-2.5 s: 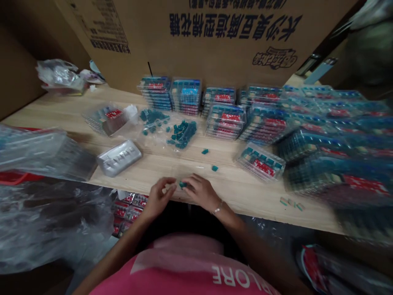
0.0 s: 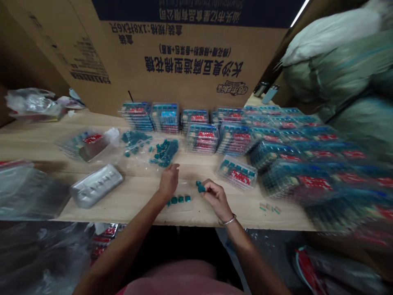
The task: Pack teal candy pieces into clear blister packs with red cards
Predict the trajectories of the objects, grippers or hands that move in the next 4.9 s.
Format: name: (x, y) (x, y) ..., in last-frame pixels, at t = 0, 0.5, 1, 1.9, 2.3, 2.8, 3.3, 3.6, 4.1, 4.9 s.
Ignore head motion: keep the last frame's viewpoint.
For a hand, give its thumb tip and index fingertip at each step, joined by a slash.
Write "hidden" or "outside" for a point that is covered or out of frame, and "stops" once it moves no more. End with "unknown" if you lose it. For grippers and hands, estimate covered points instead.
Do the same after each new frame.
teal candy piece: (168, 202) (168, 202) (168, 202) (168, 202) (168, 202) (168, 202) (168, 202) (166, 200) (157, 181) (155, 179)
teal candy piece: (201, 188) (186, 195) (172, 217) (171, 202) (192, 198) (192, 198) hidden hidden hidden (178, 174)
clear blister tray with teal candies: (181, 200) (181, 200) (181, 200) (181, 200) (181, 200) (181, 200) (179, 200) (177, 195) (167, 179) (167, 177)
clear blister pack with red card: (88, 140) (88, 140) (88, 140) (88, 140) (88, 140) (85, 139) (84, 122) (112, 114) (146, 147) (174, 207)
left hand: (180, 172)/(185, 170) (186, 196)/(183, 200) (167, 214)/(167, 220) (164, 205)/(167, 206) (116, 162)/(117, 160) (93, 148)/(71, 130) (92, 129)/(76, 116) (106, 126)/(111, 113) (140, 174)/(145, 139) (151, 189)/(149, 194)
right hand: (201, 192)/(207, 195) (189, 195)/(190, 194) (174, 215)/(172, 214) (171, 206)/(165, 202) (186, 214)/(183, 206) unknown

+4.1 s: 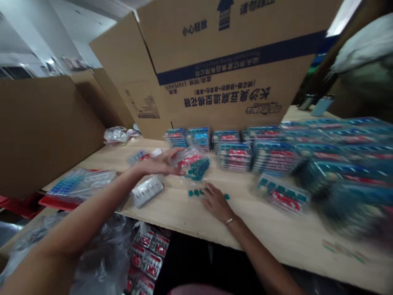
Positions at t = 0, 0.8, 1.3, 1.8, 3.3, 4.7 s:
teal candy piece: (191, 193) (189, 192) (179, 205) (165, 226) hidden hidden
teal candy piece: hidden (212, 190) (201, 196) (190, 214) (229, 215) hidden
clear blister tray with teal candies: (201, 193) (201, 192) (190, 200) (177, 220) (215, 213) (281, 186)
clear blister pack with red card: (188, 160) (207, 220) (225, 226) (217, 219) (217, 221) (278, 194)
left hand: (183, 178)/(186, 154) (187, 198)/(185, 204) (180, 214)/(180, 216) (166, 231)/(166, 234) (204, 209)/(204, 200) (220, 238)/(220, 220)
right hand: (206, 201)/(202, 192) (218, 231)/(213, 218) (236, 240)/(231, 224) (228, 236)/(226, 218) (228, 221)/(227, 204) (256, 202)/(258, 187)

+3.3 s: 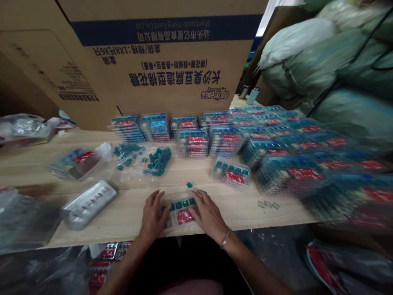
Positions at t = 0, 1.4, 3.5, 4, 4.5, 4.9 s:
clear blister tray with teal candies: (179, 206) (232, 166) hidden hidden (235, 170) (235, 170)
clear blister pack with red card: (181, 215) (231, 174) hidden hidden (235, 178) (235, 178)
white tissue: (105, 151) (105, 151) hidden (127, 142) (183, 240) (186, 278)
left hand: (168, 206)/(167, 196) (185, 230)/(184, 212) (119, 144)/(115, 142) (128, 153)/(132, 152) (179, 235)/(181, 230) (179, 274)/(184, 278)
right hand: (191, 211)/(189, 194) (213, 186)/(214, 171) unknown

